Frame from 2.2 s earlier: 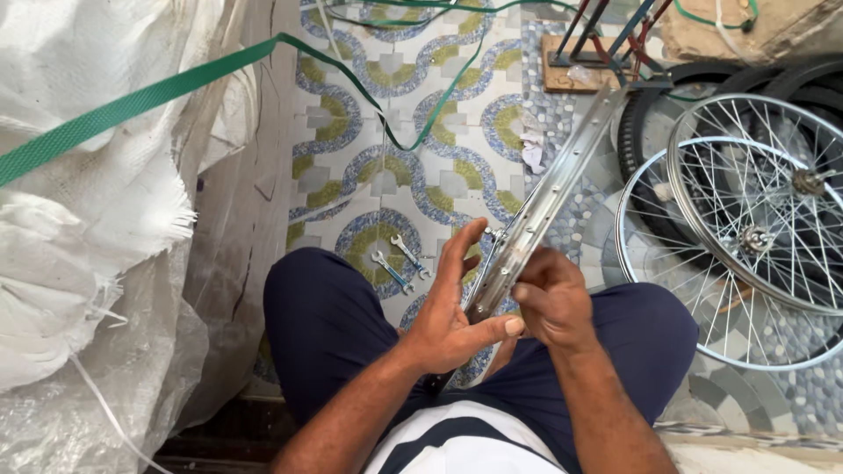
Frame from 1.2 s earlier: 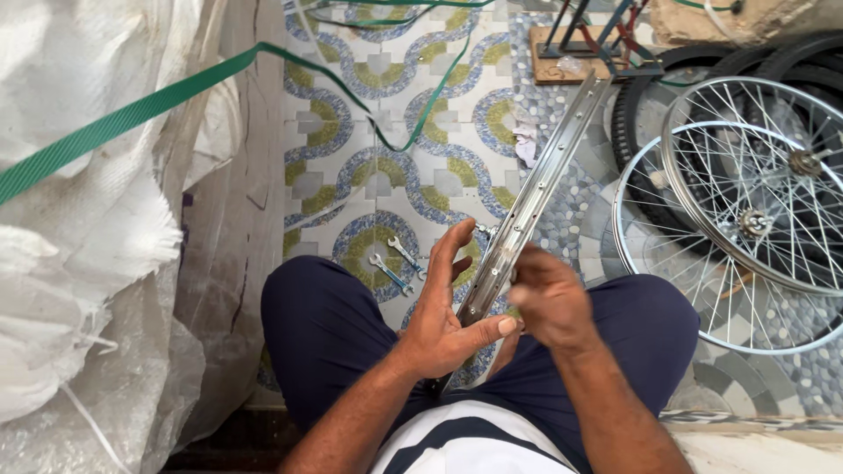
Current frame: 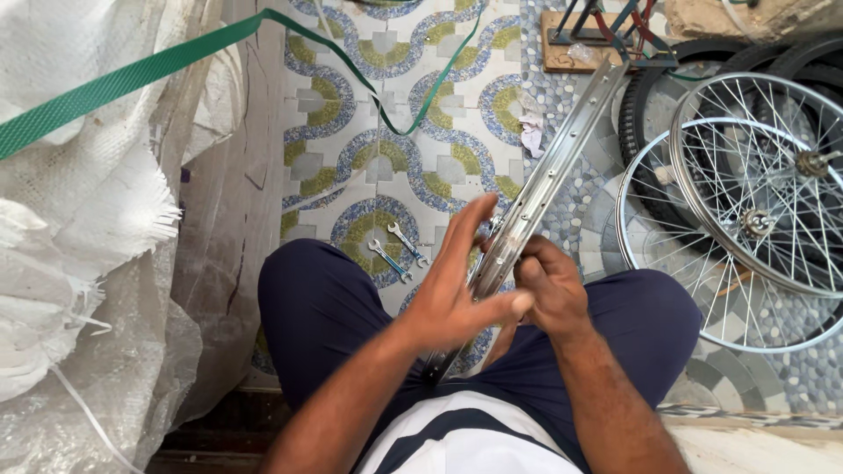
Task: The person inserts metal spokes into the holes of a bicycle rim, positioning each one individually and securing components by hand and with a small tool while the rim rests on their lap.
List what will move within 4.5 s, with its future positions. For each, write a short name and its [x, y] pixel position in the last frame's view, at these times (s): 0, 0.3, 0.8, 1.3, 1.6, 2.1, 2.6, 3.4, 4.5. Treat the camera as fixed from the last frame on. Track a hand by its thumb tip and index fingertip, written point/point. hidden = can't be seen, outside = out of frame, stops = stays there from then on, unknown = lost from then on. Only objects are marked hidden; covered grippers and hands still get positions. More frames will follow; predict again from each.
small metal spoke wrench: hidden [542, 235] [518, 264] [507, 264] [516, 266] hidden hidden hidden [518, 252]
left hand: [526, 298]/[487, 189] [520, 262]/[511, 158] [503, 316]/[482, 218] [498, 317]/[461, 212] [496, 318]/[462, 207] [497, 317]/[464, 207] [503, 317]/[467, 210] [505, 317]/[473, 212] [500, 303]/[498, 208]
right hand: [526, 282]/[506, 245] [548, 248]/[551, 232] [520, 274]/[522, 260] [483, 268]/[499, 231] [508, 277]/[524, 253] [481, 264]/[495, 225] [515, 276]/[519, 250] [518, 272]/[528, 249] [515, 257]/[515, 233]

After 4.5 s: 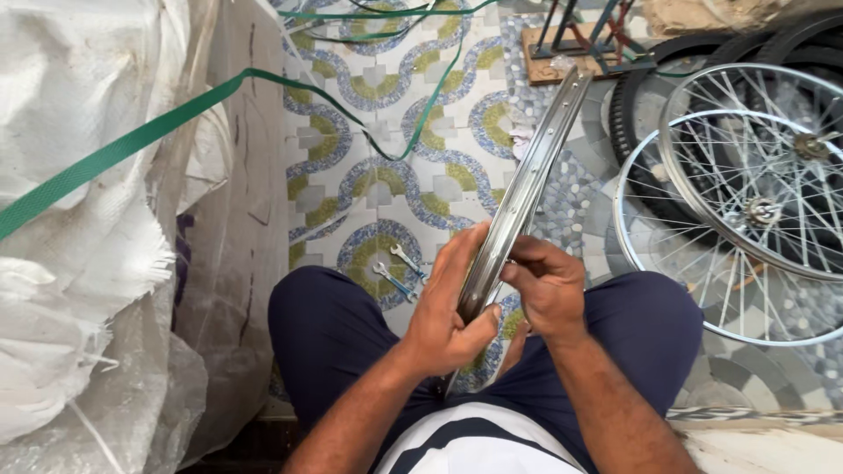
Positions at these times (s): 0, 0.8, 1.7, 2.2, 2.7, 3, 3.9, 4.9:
silver spoked bicycle rim: [518, 208] [524, 219] [526, 216] [531, 218] [535, 217] [531, 220] [530, 218] [540, 219]
left hand: [491, 313]/[478, 223] [500, 326]/[458, 229] [506, 323]/[461, 228] [510, 328]/[465, 230] [509, 329]/[471, 231] [510, 327]/[467, 230] [512, 329]/[467, 232] [521, 334]/[475, 236]
right hand: [508, 268]/[506, 246] [484, 278]/[491, 250] [491, 287]/[495, 249] [519, 289]/[521, 259] [510, 277]/[518, 251] [511, 287]/[511, 255] [504, 287]/[495, 257] [508, 289]/[512, 259]

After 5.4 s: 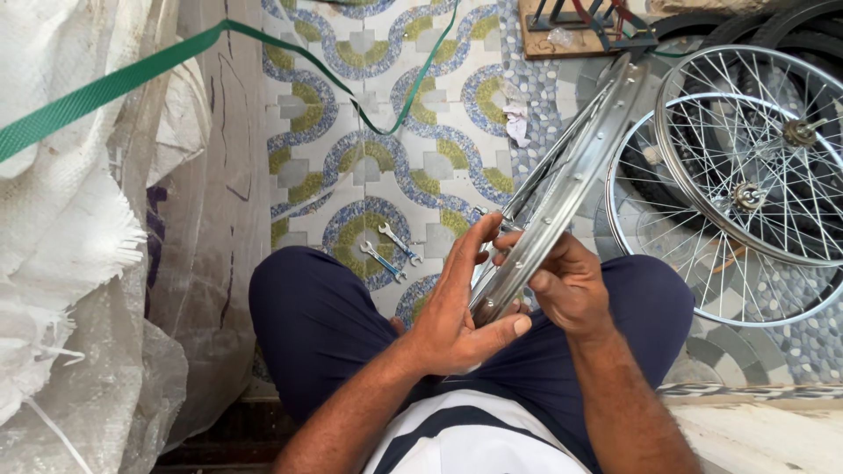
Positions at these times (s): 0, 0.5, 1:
silver spoked bicycle rim: [548, 204] [545, 197] [522, 189]
left hand: [525, 325]/[483, 213] [535, 308]/[498, 193] [495, 291]/[483, 198]
right hand: [533, 276]/[527, 249] [512, 285]/[516, 272] [512, 249]/[522, 231]

